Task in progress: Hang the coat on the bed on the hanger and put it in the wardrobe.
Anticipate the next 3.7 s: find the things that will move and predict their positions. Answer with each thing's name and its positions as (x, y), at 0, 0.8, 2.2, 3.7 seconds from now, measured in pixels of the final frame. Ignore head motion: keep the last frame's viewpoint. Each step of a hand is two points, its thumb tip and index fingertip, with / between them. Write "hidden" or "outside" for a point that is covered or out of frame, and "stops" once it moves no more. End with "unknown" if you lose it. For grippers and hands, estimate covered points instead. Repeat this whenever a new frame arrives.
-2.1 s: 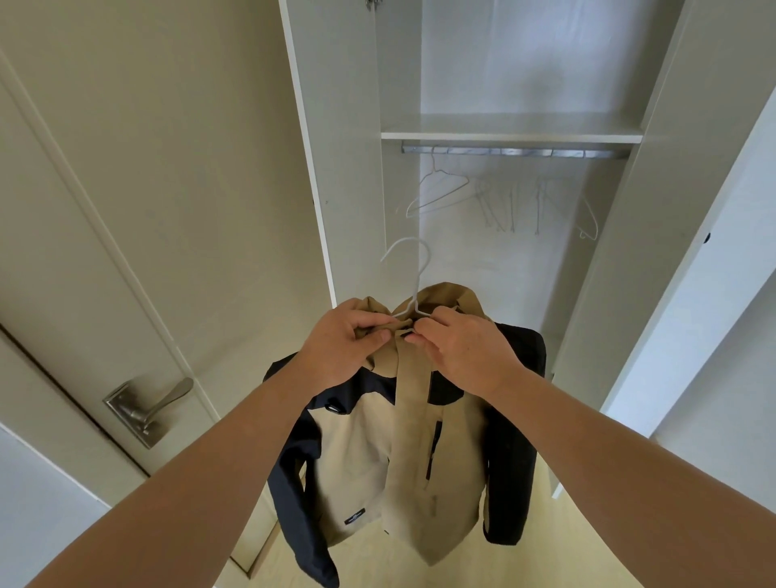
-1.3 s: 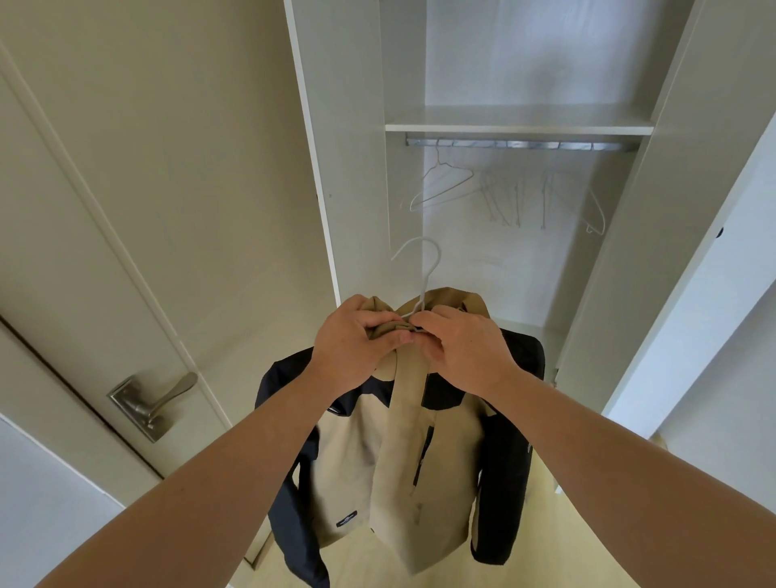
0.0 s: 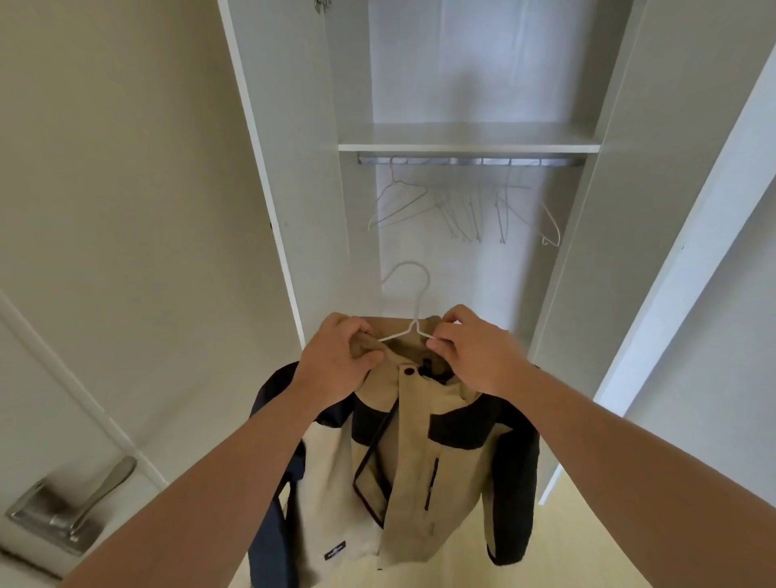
tan and black coat: (398, 455) (460, 300) (385, 266) (385, 271)
white wire hanger: (415, 325) (451, 234) (378, 237) (387, 217)
pink wire hanger: (396, 200) (396, 200) (394, 191) (448, 205)
white wire hanger: (403, 204) (403, 204) (403, 195) (458, 207)
left hand: (384, 352)/(376, 332) (434, 248)/(414, 243) (378, 217)/(380, 227) (387, 224)/(390, 222)
right hand: (430, 337)/(433, 341) (463, 237)/(463, 245) (384, 197)/(386, 201) (446, 205)/(451, 205)

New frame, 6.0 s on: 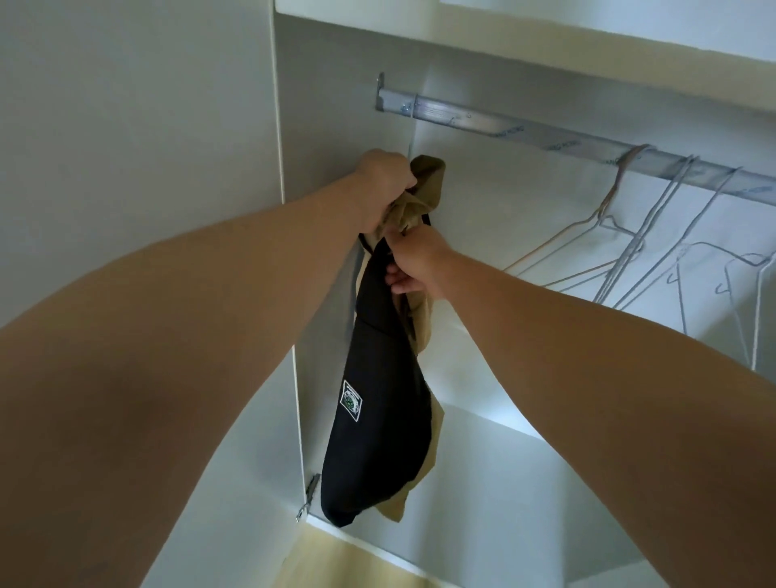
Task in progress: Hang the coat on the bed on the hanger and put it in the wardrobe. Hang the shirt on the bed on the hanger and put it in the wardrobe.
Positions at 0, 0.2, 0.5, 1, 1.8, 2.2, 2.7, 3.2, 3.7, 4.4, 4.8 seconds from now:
tan and black coat: (386, 352) (375, 345) (387, 292) (387, 292) (387, 292) (387, 292) (387, 292) (387, 292) (387, 292) (387, 292) hidden
white wire hanger: hidden (412, 143) (400, 185) (400, 185) (400, 185) (400, 185) (400, 185) (400, 185) (400, 185) hidden hidden
pink wire hanger: (576, 242) (576, 242) (576, 242) (576, 265) (563, 239) (520, 240) (505, 290) (483, 364) outside hidden hidden
white wire hanger: (600, 257) (600, 257) (600, 257) (607, 272) (596, 278) (594, 279) (592, 282) (581, 280) (581, 280) hidden hidden
right hand: (391, 226)/(388, 249) (427, 239)/(428, 267) (535, 247)/(530, 242) (553, 294)/(533, 281) (597, 314)/(593, 316) unknown

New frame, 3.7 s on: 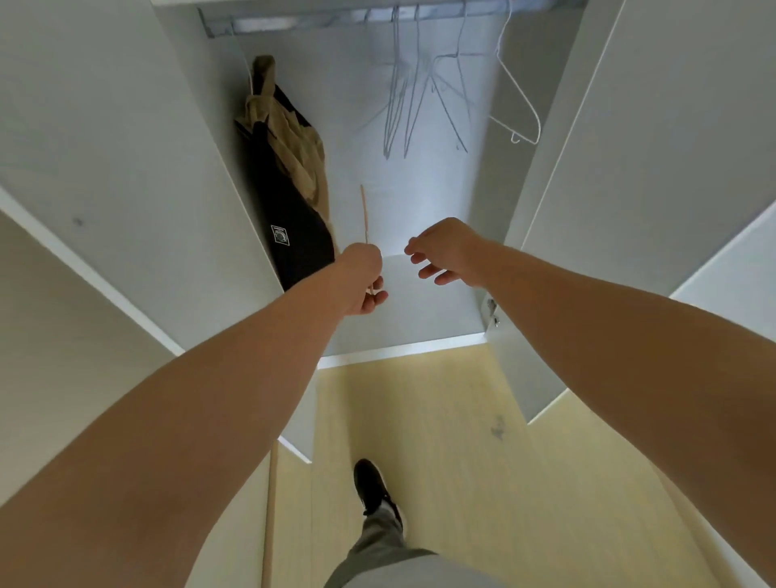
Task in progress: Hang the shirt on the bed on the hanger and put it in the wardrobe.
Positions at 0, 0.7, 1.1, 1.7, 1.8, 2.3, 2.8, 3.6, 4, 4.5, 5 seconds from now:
pink wire hanger: (366, 236) (645, 561) outside hidden hidden hidden hidden hidden hidden hidden hidden
left hand: (372, 268)/(380, 275) (675, 558)/(650, 572) outside unknown
right hand: (413, 245)/(408, 256) (645, 546)/(635, 545) outside unknown

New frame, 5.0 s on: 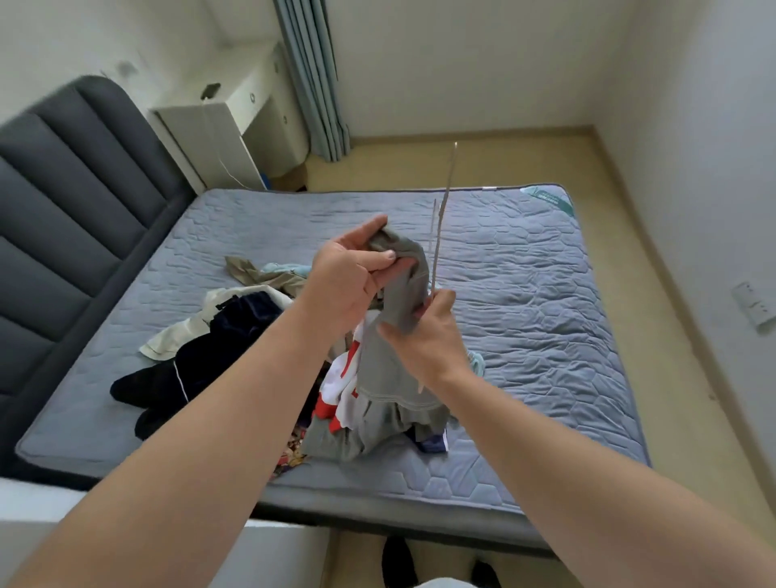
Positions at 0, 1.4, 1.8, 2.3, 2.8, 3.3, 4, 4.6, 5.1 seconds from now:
pink wire hanger: (434, 261) (488, 89) (517, 71) (530, 154) (502, 196) (487, 102) (527, 72) (566, 77) (511, 127)
gray shirt: (394, 352) (424, 307) (440, 295) (417, 281) (424, 244) (417, 319) (434, 318) (425, 319) (396, 304)
left hand: (391, 263)/(391, 224) (467, 326)/(442, 302) (444, 284)/(441, 292) (450, 146)/(421, 128) (425, 42)/(426, 10) (384, 231)/(377, 223) (470, 276)/(438, 264) (426, 235)/(435, 255) (403, 161)/(416, 173)
right hand: (380, 318)/(424, 307) (458, 172)/(477, 128) (475, 158)/(497, 117) (462, 219)/(512, 215) (467, 245)/(485, 235) (459, 156)/(480, 129) (480, 138)/(493, 114) (503, 130)/(526, 110) (444, 164)/(477, 169)

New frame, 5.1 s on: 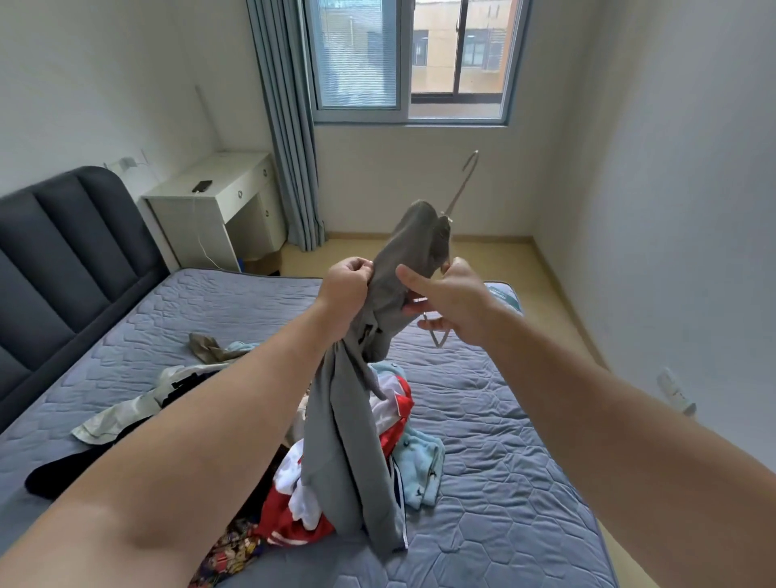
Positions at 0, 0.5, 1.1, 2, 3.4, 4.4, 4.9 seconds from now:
pink wire hanger: (444, 249) (460, 212) (494, 175) (541, 228) (562, 290) (428, 281) (390, 285)
gray shirt: (358, 382) (374, 370) (395, 319) (393, 325) (421, 385) (412, 441) (401, 443)
left hand: (368, 264)/(377, 273) (414, 328)/(378, 327) (397, 334)/(410, 367) (335, 297)/(326, 315) (346, 228)/(347, 238) (382, 275)/(375, 295) (363, 272)/(355, 312)
right hand: (397, 270)/(422, 274) (411, 248)/(436, 238) (426, 212)/(454, 209) (486, 246)/(516, 249) (526, 307)/(550, 302) (459, 314)/(444, 316) (431, 319)/(418, 324)

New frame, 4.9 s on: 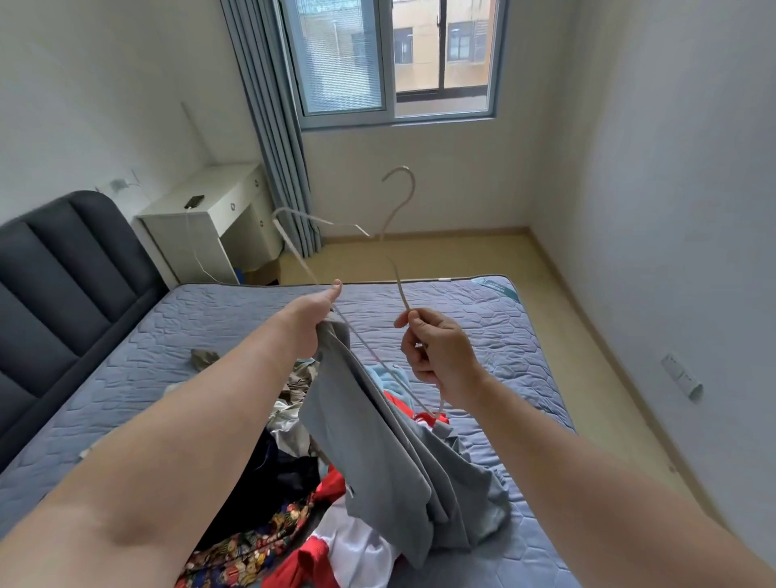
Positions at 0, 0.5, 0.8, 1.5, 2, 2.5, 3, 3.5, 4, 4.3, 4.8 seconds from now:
pink wire hanger: (370, 291) (387, 311) (391, 301) (389, 331) (382, 328) (370, 329) (398, 324) (411, 315) (393, 312) (384, 318) (368, 319)
gray shirt: (394, 449) (398, 426) (393, 430) (360, 387) (337, 391) (340, 415) (331, 410) (347, 412) (327, 390) (326, 383) (311, 398)
left hand: (345, 279)/(341, 319) (370, 298)/(372, 292) (343, 335)/(378, 310) (318, 222)/(336, 218) (278, 239)/(260, 245) (332, 285)/(334, 288) (393, 303)/(389, 298) (378, 284)/(393, 283) (360, 251)/(341, 267) (358, 208)/(345, 281) (335, 257)/(371, 248)
right hand: (414, 322)/(400, 328) (431, 294)/(421, 311) (437, 296)/(453, 312) (427, 302)/(432, 311) (436, 279)/(431, 322) (394, 288)/(390, 323) (412, 295)/(393, 302) (418, 286)/(417, 306) (416, 341)/(401, 332) (377, 385)/(377, 348) (368, 408)/(368, 379)

